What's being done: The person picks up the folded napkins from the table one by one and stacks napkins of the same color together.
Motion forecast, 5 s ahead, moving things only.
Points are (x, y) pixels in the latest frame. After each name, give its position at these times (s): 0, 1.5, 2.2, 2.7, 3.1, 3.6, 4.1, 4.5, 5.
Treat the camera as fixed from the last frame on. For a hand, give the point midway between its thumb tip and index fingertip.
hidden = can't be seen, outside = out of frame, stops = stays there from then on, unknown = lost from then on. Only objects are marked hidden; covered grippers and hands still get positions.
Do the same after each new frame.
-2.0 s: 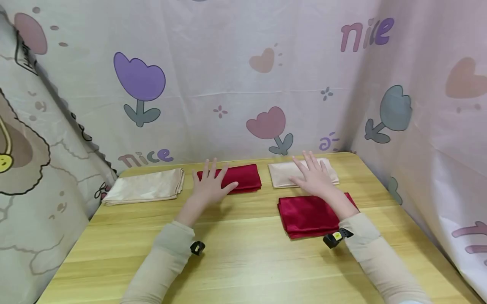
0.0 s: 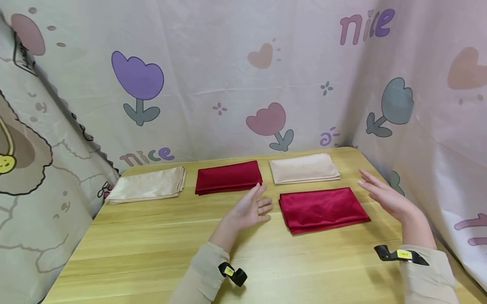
left hand: (259, 186) (268, 192) (270, 190) (273, 190) (277, 191) (288, 196) (297, 205) (296, 207) (289, 208)
right hand: (358, 178) (357, 184) (347, 184) (346, 185) (343, 189) (338, 196) (338, 201) (336, 201) (331, 201)

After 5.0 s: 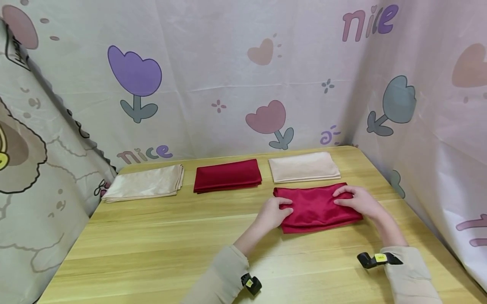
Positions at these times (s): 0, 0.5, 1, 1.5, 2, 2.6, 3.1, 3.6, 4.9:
folded red satin napkin: (317, 207) (307, 201) (295, 197) (281, 194) (269, 190) (259, 187) (251, 186) (245, 184) (234, 173)
left hand: (289, 208) (279, 203) (264, 199) (249, 195) (237, 190) (226, 188) (221, 185) (216, 183) (206, 173)
right hand: (331, 201) (327, 197) (315, 194) (303, 192) (293, 189) (282, 185) (274, 183) (266, 181) (253, 170)

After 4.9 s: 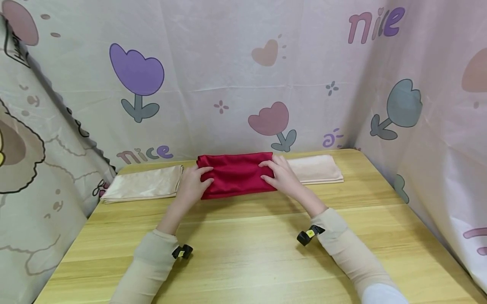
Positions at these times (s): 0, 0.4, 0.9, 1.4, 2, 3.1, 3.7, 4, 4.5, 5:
folded red satin napkin: (237, 175) (231, 172) (228, 170) (228, 171) (228, 173) stops
left hand: (207, 175) (201, 170) (201, 168) (203, 169) (202, 171) (199, 175) (198, 177) (196, 179) (191, 178) (184, 177)
right hand: (256, 172) (252, 169) (249, 166) (248, 168) (245, 169) stops

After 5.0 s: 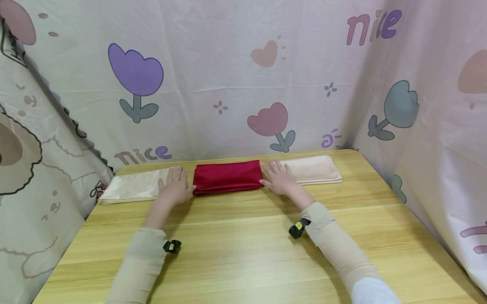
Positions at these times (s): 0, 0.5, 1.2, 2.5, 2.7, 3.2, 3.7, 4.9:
left hand: (183, 178) (180, 180) (166, 190) (129, 182) (122, 182) (106, 179) (96, 178) (87, 180)

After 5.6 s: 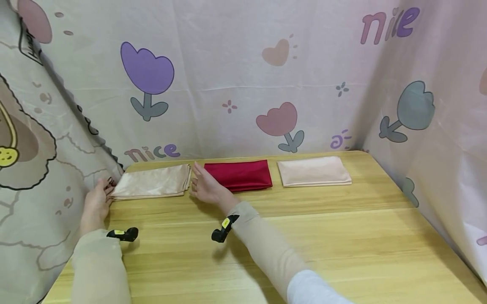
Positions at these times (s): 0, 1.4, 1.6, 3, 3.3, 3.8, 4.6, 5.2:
left hand: (94, 180) (101, 182) (103, 182) (114, 186) (120, 189) (122, 188) (116, 184) (115, 181)
right hand: (188, 165) (184, 168) (180, 169) (172, 171) (167, 176) (169, 180) (170, 179) (172, 176)

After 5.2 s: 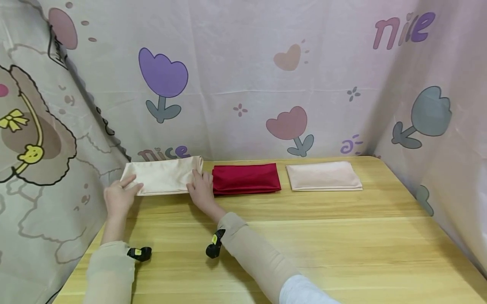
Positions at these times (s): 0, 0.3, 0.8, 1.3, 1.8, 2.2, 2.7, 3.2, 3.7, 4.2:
folded cream satin napkin: (162, 177) (165, 175) (169, 173) (172, 172) (179, 172) (186, 171) (193, 171) (202, 172) (211, 172) (220, 174)
left hand: (129, 180) (131, 180) (136, 179) (138, 178) (146, 176) (153, 176) (160, 176) (170, 178) (179, 179) (189, 181)
right hand: (184, 177) (187, 175) (191, 175) (195, 173) (202, 173) (208, 173) (216, 175) (224, 176) (233, 177) (243, 178)

